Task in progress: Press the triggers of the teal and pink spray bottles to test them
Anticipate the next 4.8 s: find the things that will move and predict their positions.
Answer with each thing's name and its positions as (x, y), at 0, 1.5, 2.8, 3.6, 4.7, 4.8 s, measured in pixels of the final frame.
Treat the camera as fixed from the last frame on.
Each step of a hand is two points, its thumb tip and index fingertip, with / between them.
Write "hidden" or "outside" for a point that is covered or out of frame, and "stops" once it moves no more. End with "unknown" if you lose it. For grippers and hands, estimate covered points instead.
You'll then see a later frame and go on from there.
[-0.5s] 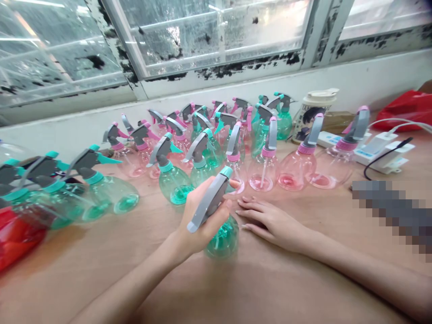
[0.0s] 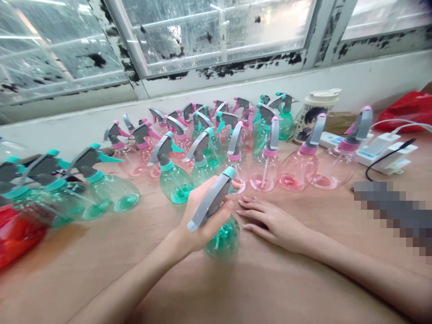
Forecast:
teal spray bottle with grey trigger head: (220, 227) (218, 224) (145, 190) (144, 183) stops
teal spray bottle with grey trigger head: (174, 178) (174, 178) (174, 178) (174, 178) (231, 254) (230, 256)
left hand: (235, 206)/(238, 192) (230, 227)/(227, 197) (141, 189)/(132, 176) (171, 189)/(162, 172) (249, 273)/(220, 248) (247, 267)/(219, 230)
right hand: (247, 227)/(236, 214) (246, 228)/(235, 215) (251, 229)/(241, 217) (248, 226)/(239, 214) (229, 295)/(223, 229) (229, 298)/(225, 227)

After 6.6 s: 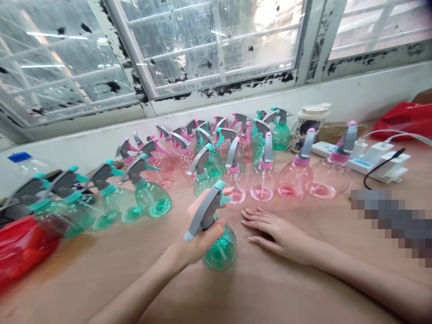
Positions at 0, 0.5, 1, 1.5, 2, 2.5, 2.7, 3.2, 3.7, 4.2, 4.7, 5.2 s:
left hand: (225, 219)/(232, 191) (225, 220)/(237, 191) (221, 219)/(227, 209) (222, 216)/(228, 187) (223, 216)/(232, 189) (221, 214)/(224, 201) (223, 216)/(230, 198) (222, 211)/(227, 191) (222, 213)/(224, 195) (222, 214)/(227, 197) (220, 215)/(222, 187) (219, 214)/(225, 192)

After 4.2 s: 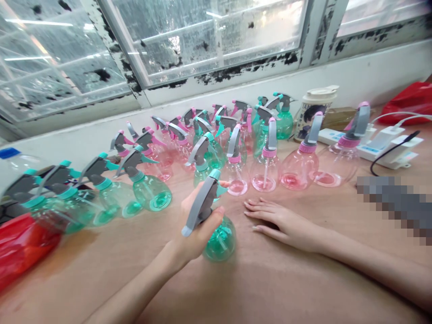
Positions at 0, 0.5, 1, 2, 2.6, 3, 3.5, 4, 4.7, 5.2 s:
teal spray bottle with grey trigger head: (217, 231) (217, 231) (217, 231) hidden (186, 218) (175, 203) (179, 188) (177, 182) stops
teal spray bottle with grey trigger head: (203, 171) (203, 171) (203, 171) (203, 171) (203, 171) (203, 171) (203, 171) (203, 171) (204, 177) (204, 191)
left hand: (223, 205)/(228, 187) (221, 206)/(222, 178) (220, 206)/(226, 183) unknown

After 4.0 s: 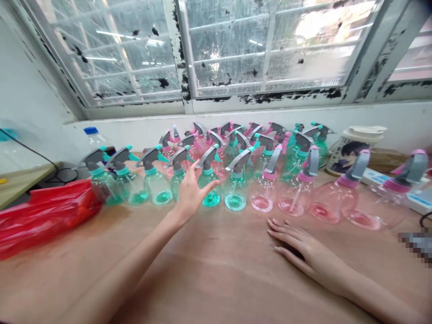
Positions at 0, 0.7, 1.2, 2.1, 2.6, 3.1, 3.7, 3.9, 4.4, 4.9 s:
teal spray bottle with grey trigger head: (236, 187) (236, 183) (237, 196) (260, 254) (272, 246) stops
left hand: (216, 180)/(201, 164) (239, 185)/(230, 170) (242, 200)/(230, 185) (286, 231)/(280, 204) (283, 225)/(293, 208) (283, 225)/(282, 223) (282, 227)/(293, 212) (285, 225)/(297, 211) (280, 228)/(291, 213) (281, 224)/(285, 220)
right hand: (280, 250)/(267, 234) (247, 207)/(242, 192) (251, 219)/(244, 198) (269, 295)/(257, 223) (280, 257)/(268, 231) (281, 259)/(268, 230) stops

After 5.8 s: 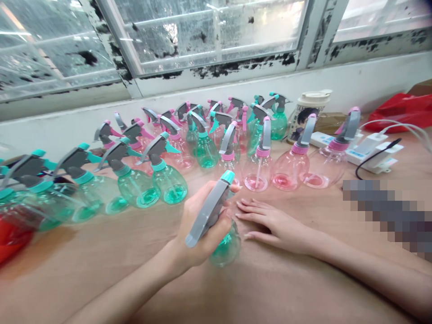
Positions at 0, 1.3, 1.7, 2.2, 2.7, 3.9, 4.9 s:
teal spray bottle with grey trigger head: (223, 237) (222, 234) (220, 234) (221, 232) (222, 231) (223, 230) (181, 242)
left hand: (231, 210)/(239, 195) (228, 208)/(236, 192) (226, 207)/(231, 202) (226, 203)/(232, 184) (227, 203)/(236, 185) (229, 205)/(229, 178) (192, 228)/(185, 214)

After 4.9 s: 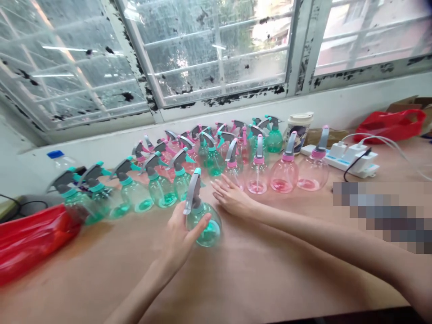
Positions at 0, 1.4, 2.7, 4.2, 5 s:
teal spray bottle with grey trigger head: (201, 219) (209, 179) (208, 174) stops
pink spray bottle with grey trigger head: (233, 174) (239, 172) (231, 206) (225, 202) (228, 203)
left hand: (208, 212)/(201, 205) (213, 173)/(206, 163) (233, 209)/(220, 186) (228, 197)/(240, 186) (230, 198)/(235, 194)
right hand: (220, 200)/(215, 195) (226, 195)/(223, 194) (226, 218)/(234, 190) (242, 226)/(233, 213) (246, 215)/(239, 206)

